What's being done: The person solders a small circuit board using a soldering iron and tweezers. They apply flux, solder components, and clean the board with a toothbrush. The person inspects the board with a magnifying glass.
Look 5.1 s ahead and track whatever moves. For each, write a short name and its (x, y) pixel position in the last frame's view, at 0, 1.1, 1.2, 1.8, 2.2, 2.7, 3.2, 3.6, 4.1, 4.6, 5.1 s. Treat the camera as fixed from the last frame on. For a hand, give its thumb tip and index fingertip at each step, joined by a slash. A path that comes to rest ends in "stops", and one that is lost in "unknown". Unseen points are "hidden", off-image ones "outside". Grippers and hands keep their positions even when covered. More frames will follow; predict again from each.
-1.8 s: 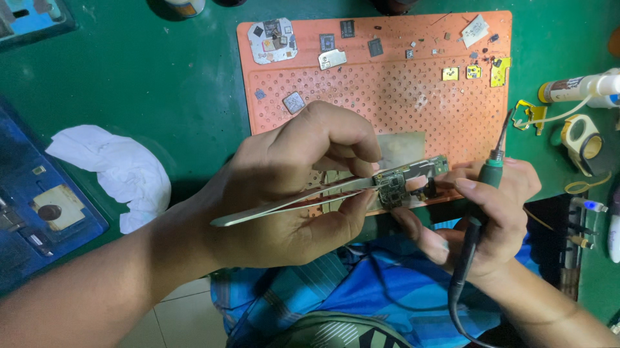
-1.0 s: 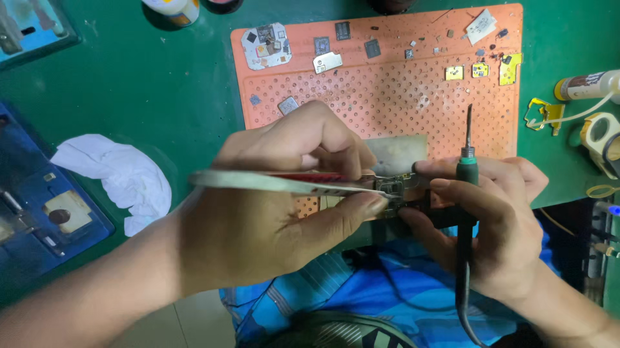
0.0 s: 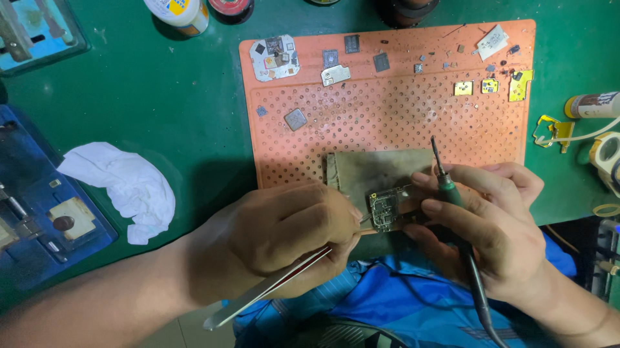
metal tweezers: (281, 280) (286, 301) (284, 302) (287, 293) (285, 292) (286, 291) (288, 288) stops
left hand: (359, 240)/(347, 235) (354, 256)/(352, 258) (353, 255)/(353, 259) (353, 248)/(349, 254) (350, 250)/(349, 253) (349, 244)/(347, 253) stops

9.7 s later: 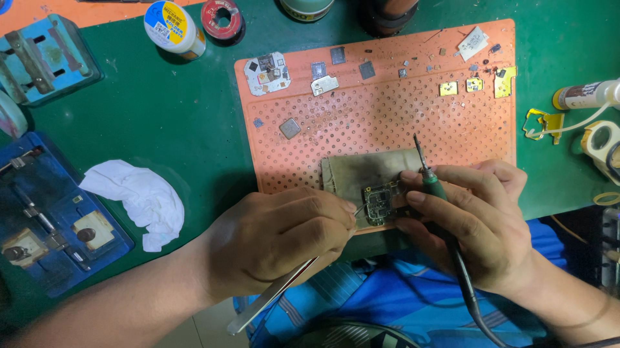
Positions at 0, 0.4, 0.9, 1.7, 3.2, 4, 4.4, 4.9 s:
soldering iron with green and black handle: (445, 218) (470, 236) (457, 269) (445, 268) stops
left hand: (342, 238)/(337, 244) (343, 236)/(338, 238) (343, 235)/(339, 233) (343, 240)/(333, 243) (344, 234)/(341, 230) (343, 238)/(338, 234) stops
right hand: (398, 219)/(417, 200) (423, 245)/(439, 219) (431, 272)/(423, 254) (415, 267)/(414, 242) (409, 261)/(408, 243) (414, 257)/(414, 242) (408, 256)/(410, 243) (410, 261)/(410, 243)

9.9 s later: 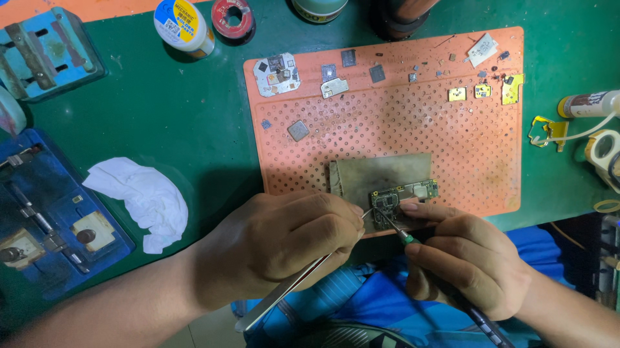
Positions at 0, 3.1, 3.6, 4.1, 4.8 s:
metal tweezers: (299, 276) (277, 185) (314, 248) (317, 151) (275, 166)
soldering iron with green and black handle: (443, 277) outside outside outside hidden
cream and black folding magnifier: (605, 156) (605, 156) (605, 156) (605, 156) outside
left hand: (352, 236)/(353, 238) (337, 218)/(311, 189) (325, 260)/(325, 259) (321, 203)/(269, 193) (423, 249)/(406, 207)

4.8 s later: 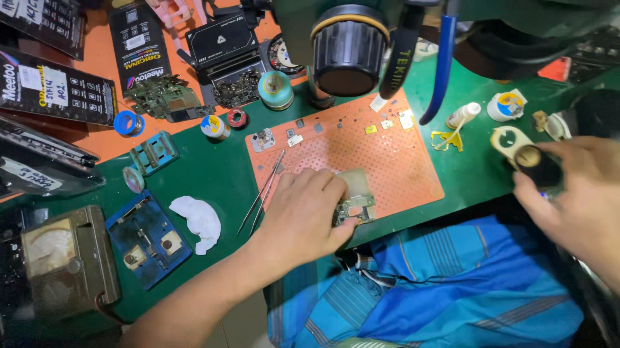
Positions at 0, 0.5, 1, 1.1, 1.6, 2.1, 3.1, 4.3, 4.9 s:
small green circuit board: (355, 209) (354, 181) (362, 188) (362, 190) (365, 189) (369, 188) (373, 189) (384, 191) (393, 197)
cream and black folding magnifier: (523, 155) (390, 220) (353, 228) (353, 227) (359, 225) (373, 229) (380, 235) (410, 244) (437, 254)
left hand: (354, 223)/(338, 198) (337, 193)/(337, 169) (331, 219)/(334, 173) (331, 219)/(334, 173) (325, 219)/(324, 174) (322, 219)/(327, 171) (328, 218)/(321, 174) (325, 220)/(319, 174) (322, 223)/(321, 175)
right hand: (522, 176)/(537, 154) (396, 235)/(402, 193) (366, 251)/(362, 199) (365, 250)/(364, 197) (372, 247)/(376, 202) (386, 270)/(382, 202) (402, 266)/(391, 206) (434, 241)/(414, 211) (438, 223)/(412, 207)

